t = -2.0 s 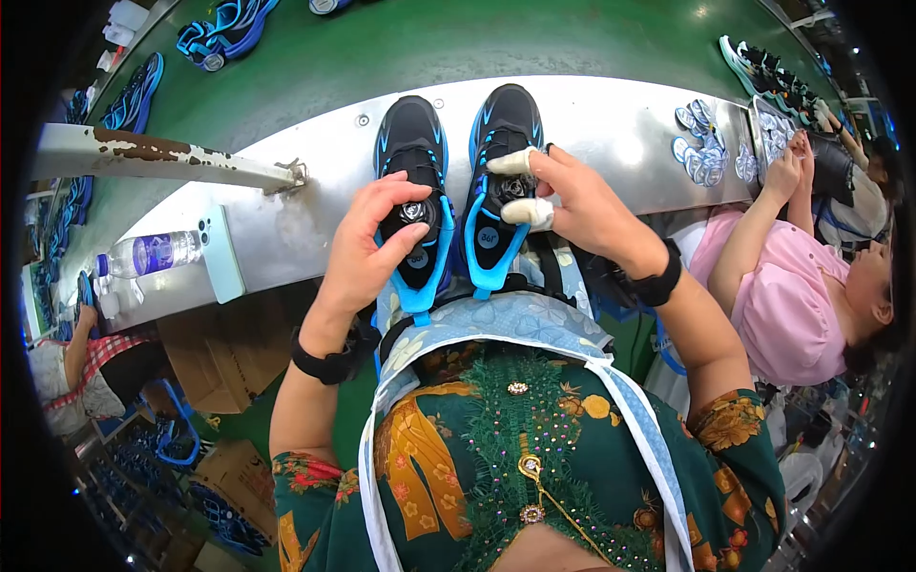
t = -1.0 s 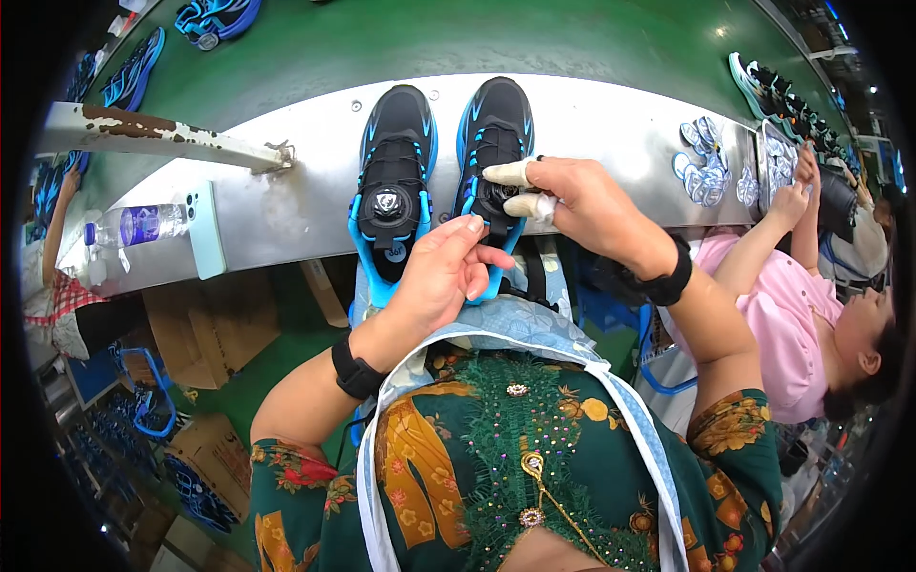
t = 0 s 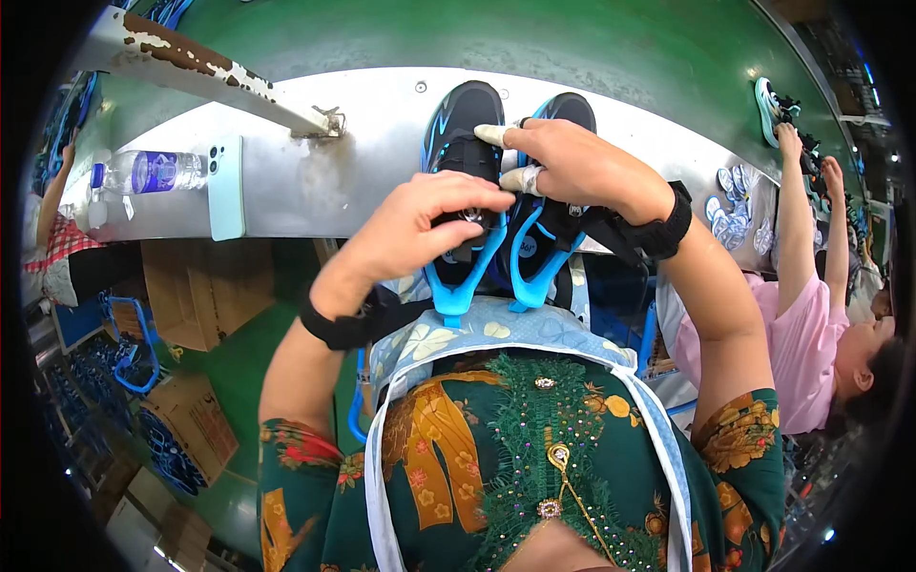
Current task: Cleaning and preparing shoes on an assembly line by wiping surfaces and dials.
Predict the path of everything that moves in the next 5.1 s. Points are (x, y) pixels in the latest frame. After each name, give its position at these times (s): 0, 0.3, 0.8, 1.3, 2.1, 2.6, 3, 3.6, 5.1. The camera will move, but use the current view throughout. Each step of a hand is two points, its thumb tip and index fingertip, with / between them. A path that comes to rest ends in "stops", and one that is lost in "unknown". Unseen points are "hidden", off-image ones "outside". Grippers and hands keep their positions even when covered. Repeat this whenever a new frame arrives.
black and blue dial sneaker: (465, 189) (466, 195) (466, 196) (464, 194) (462, 193) (471, 193) (475, 185) outside outside
black and blue dial sneaker: (552, 193) (552, 193) (552, 193) (552, 193) (552, 193) (552, 193) (550, 184) outside outside
left hand: (475, 234)/(502, 194) (467, 254)/(488, 211) (484, 232)/(473, 183) (478, 237)/(454, 189) (436, 259)/(420, 187) (445, 257)/(416, 184) (450, 230)/(423, 179) outside (554, 235)/(537, 232)
right hand: (516, 177)/(489, 131) (516, 181)/(486, 126) (518, 183)/(489, 129) (515, 179)/(485, 124) (580, 229)/(557, 183) (581, 244)/(604, 179) (536, 243)/(568, 184) outside (548, 265)/(528, 248)

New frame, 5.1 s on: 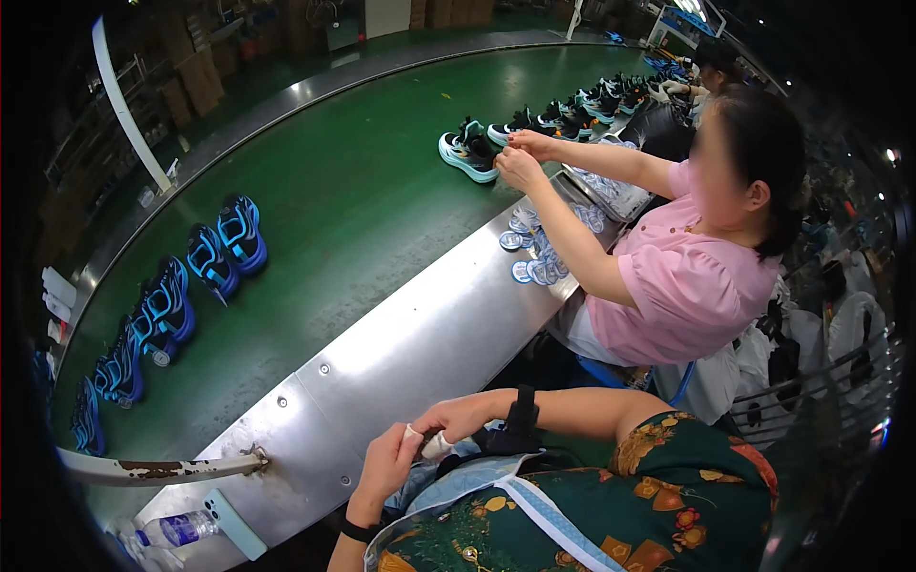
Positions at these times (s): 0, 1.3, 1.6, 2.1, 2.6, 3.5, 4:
black and mint dial sneaker: (468, 153) (468, 153) (468, 153) (460, 149) (434, 209) (409, 398) (423, 391)
left hand: (417, 437)/(412, 441) (330, 449)/(300, 428) (327, 446)/(298, 425) (329, 445)/(300, 424) (333, 447)/(306, 430) (385, 404)/(382, 391) (388, 398)/(384, 395)
right hand: (432, 457)/(413, 458) (446, 352)/(436, 326) (444, 349)/(435, 325) (439, 166)/(441, 155) (433, 227)/(438, 216) (428, 392)/(394, 376) (441, 400)/(412, 389)

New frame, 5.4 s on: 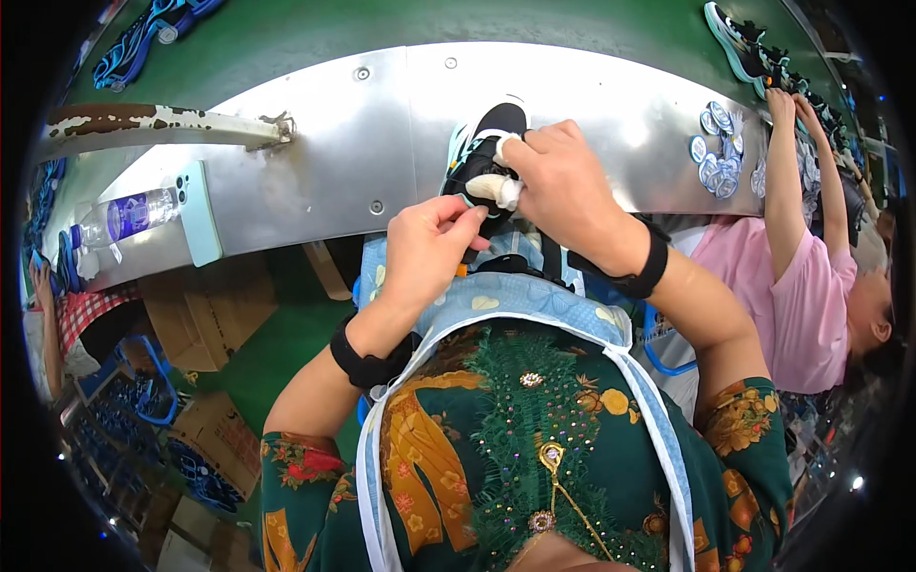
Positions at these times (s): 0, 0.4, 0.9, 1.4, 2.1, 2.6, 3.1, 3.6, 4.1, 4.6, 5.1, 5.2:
black and mint dial sneaker: (484, 172) (490, 173) (492, 170) (493, 168) (507, 169) outside outside stops
black and mint dial sneaker: (734, 43) (734, 43) (734, 43) (734, 43) (734, 43) (706, 34) (702, 49) (493, 126) (488, 182) (477, 164) (478, 157) (479, 156)
left hand: (482, 211)/(480, 226) (485, 210)/(484, 224) (488, 211)/(487, 224) (488, 206)/(488, 219) (472, 203)/(479, 141) outside (468, 46)/(477, 41) (490, 136)/(466, 103) (456, 158)/(461, 142) (477, 185)/(480, 204) (477, 195)/(483, 205) (476, 194)/(482, 204)
right hand: (490, 179)/(487, 148) (502, 200)/(510, 181) (507, 186)/(503, 155) (529, 179)/(505, 128) (521, 216)/(512, 139) (730, 44)/(739, 33) (706, 57)/(719, 53) (497, 204)/(490, 170) (511, 192)/(486, 152) (512, 179)/(467, 145) (498, 166)/(489, 138) (500, 173)/(483, 139)

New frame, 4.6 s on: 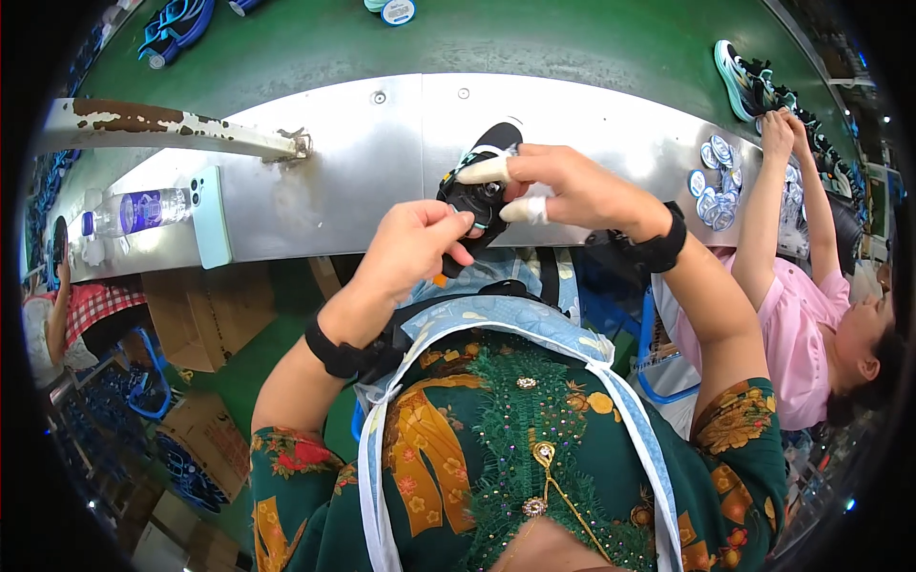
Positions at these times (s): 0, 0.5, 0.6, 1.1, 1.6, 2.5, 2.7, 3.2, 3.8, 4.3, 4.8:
black and mint dial sneaker: (477, 193) (473, 183) (471, 181) (466, 176) (468, 173) (464, 173) (460, 169) (465, 172) (471, 192) (465, 67) outside
black and mint dial sneaker: (739, 80) (739, 80) (739, 80) (739, 80) (739, 80) (739, 80) (739, 80) (739, 80) (739, 80) (739, 80) (705, 62)
left hand: (473, 217)/(475, 234) (473, 225)/(478, 234) (472, 225)/(478, 234) (474, 228)/(481, 235) (478, 226)/(483, 235) (476, 229)/(482, 240) (476, 228)/(483, 239) (476, 225)/(482, 237) (468, 268)/(459, 240) (458, 156)/(446, 141) outside
right hand: (506, 211)/(464, 178) (494, 198)/(486, 171) (495, 205)/(480, 172) (491, 192)/(484, 169) (495, 198)/(488, 174) (489, 220)/(471, 185) (493, 215)/(467, 184) (510, 185)/(499, 169) (535, 165)/(521, 136) (543, 184)/(528, 158) (722, 98)/(729, 78)

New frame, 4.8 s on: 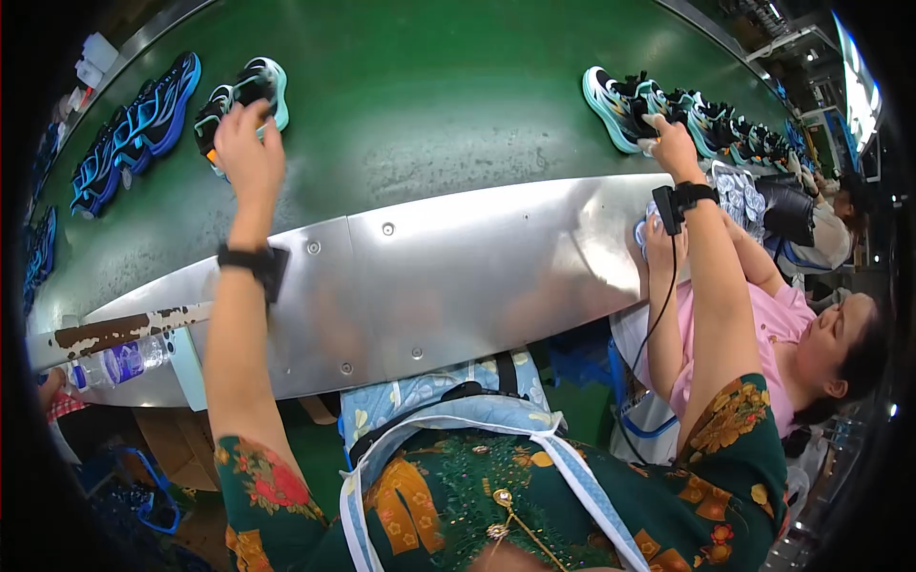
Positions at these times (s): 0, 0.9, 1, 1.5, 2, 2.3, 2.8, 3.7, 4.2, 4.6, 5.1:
black and mint dial sneaker: (259, 97) (169, 164) stops
black and mint dial sneaker: (618, 110) (429, 342) (422, 358) (428, 363) (429, 382) (411, 364) (397, 353) (392, 354) (396, 356) (404, 349) (406, 350)
left hand: (266, 120)/(262, 104) (401, 315)/(404, 294) (405, 311)/(406, 292) (411, 303)/(413, 290) (417, 345)/(419, 354) (409, 348)/(415, 354) (414, 347)/(418, 352) stops
right hand: (641, 142)/(645, 117) (487, 344)/(462, 299) (451, 336)/(436, 292) (463, 349)/(431, 310) (454, 341)/(414, 311) (438, 335)/(406, 308) (433, 333)/(421, 309) (425, 334)/(432, 307) (429, 336)/(417, 315) (431, 330)/(429, 307) (444, 291)/(423, 261)

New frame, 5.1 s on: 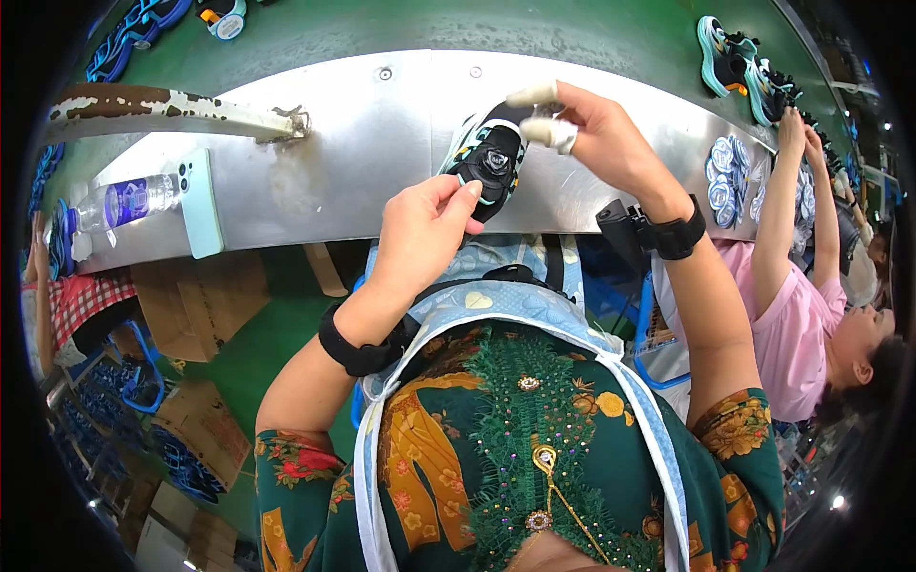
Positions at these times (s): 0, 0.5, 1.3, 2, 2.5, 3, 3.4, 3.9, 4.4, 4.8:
black and mint dial sneaker: (487, 160) (483, 150) (481, 156) (485, 160) outside outside outside outside hidden hidden
black and mint dial sneaker: (721, 57) (721, 57) (721, 57) (721, 57) (702, 50) (558, 100) (524, 158) (541, 162) (556, 170) (556, 180)
left hand: (475, 189)/(475, 202) (472, 187)/(473, 205) (477, 185)/(477, 204) (475, 181)/(477, 194) (471, 17)/outside (495, 124)/(482, 89) (497, 200)/(496, 162) (497, 211)/(494, 207) (509, 208)/(499, 212) (513, 211)/(503, 215)
right hand: (523, 133)/(507, 97) (490, 191)/(481, 159) (515, 172)/(487, 142) (491, 175)/(485, 138) (702, 85)/(710, 67) (509, 209)/(526, 187) (539, 198)/(502, 143) (538, 191)/(511, 149) (534, 194)/(515, 146) (526, 186)/(502, 133)

